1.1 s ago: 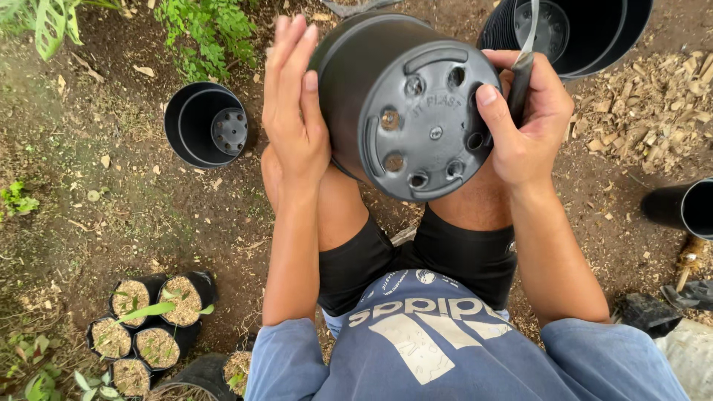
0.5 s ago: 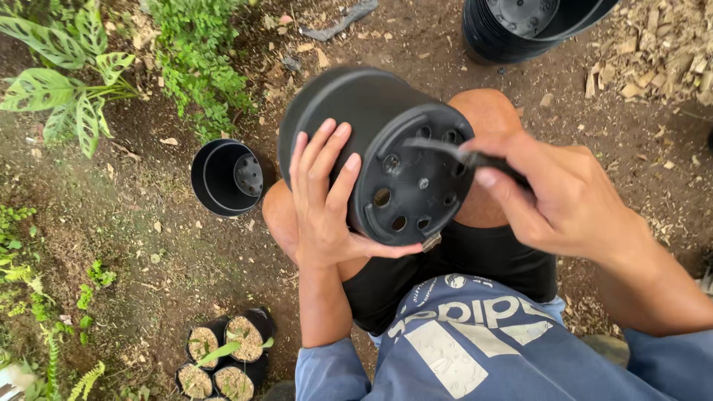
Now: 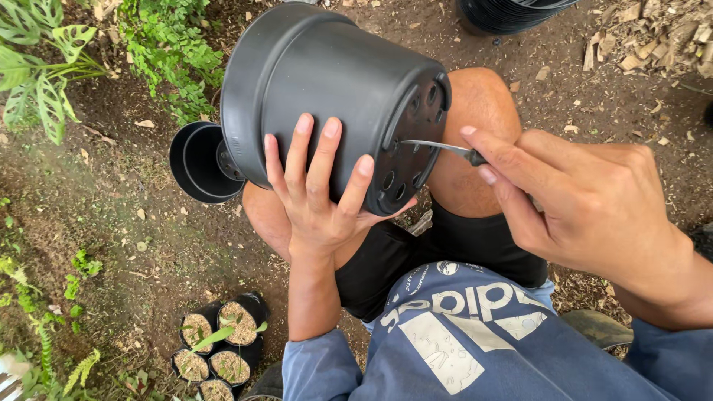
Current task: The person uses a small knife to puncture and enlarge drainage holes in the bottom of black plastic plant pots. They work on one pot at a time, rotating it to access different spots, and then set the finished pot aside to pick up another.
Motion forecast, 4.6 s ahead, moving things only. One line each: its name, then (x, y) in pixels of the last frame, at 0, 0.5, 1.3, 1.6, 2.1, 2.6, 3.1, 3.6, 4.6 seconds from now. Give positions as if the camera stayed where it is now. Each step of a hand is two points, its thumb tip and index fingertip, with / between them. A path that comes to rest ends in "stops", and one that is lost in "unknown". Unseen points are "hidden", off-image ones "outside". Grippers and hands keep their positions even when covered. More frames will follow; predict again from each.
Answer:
black plastic plant pot: (334, 111) (334, 112) (342, 102) (333, 103) (352, 95) (367, 133) (284, 119) (275, 123) (251, 134)
small black-handled knife: (474, 156) (458, 159) (434, 195) (491, 99) (502, 42) (429, 57) (432, 159) (404, 154) (407, 184)
left hand: (411, 192)/(367, 156) (412, 193)/(376, 161) (408, 186)/(329, 167) (416, 173)/(259, 158) (386, 191)/(283, 155) (404, 234)/(272, 123) (366, 168)/(221, 163) (357, 169)/(225, 162) (331, 175)/(275, 184)
right hand: (487, 169)/(466, 134) (483, 180)/(459, 140) (454, 207)/(429, 181) (458, 131)/(465, 93) (456, 69)/(447, 8) (436, 70)/(398, 46) (449, 152)/(443, 139) (450, 155)/(394, 144) (422, 192)/(395, 164)

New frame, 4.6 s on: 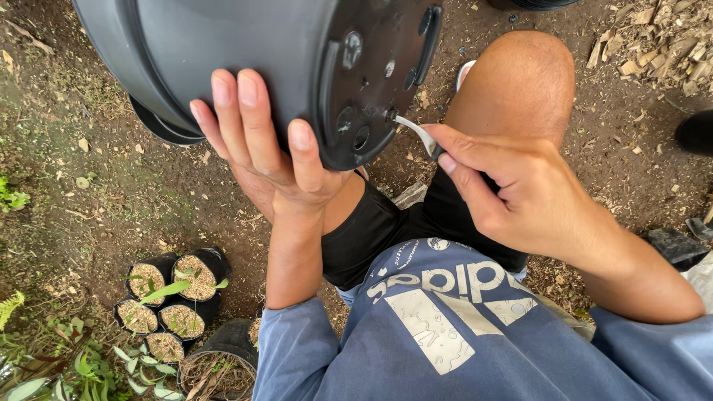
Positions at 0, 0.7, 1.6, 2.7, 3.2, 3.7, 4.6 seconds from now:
black plastic plant pot: (267, 53) (234, 64) (263, 63) (275, 56) (388, 55) (389, 73) (393, 82)
small black-handled knife: (437, 150) (427, 181) (445, 163) (439, 130) (490, 87) (493, 94) (494, 101)
left hand: (350, 126)/(296, 123) (348, 128)/(281, 185) (348, 127)/(303, 158) (373, 111)/(220, 120) (421, 156)/(302, 12) (431, 167)/(392, 42) (429, 180)/(413, 55)
right hand: (451, 162)/(428, 124) (446, 177)/(403, 158) (459, 172)/(418, 148) (472, 172)/(450, 114) (511, 98)/(501, 69) (530, 102)/(491, 76) (525, 138)/(506, 87)

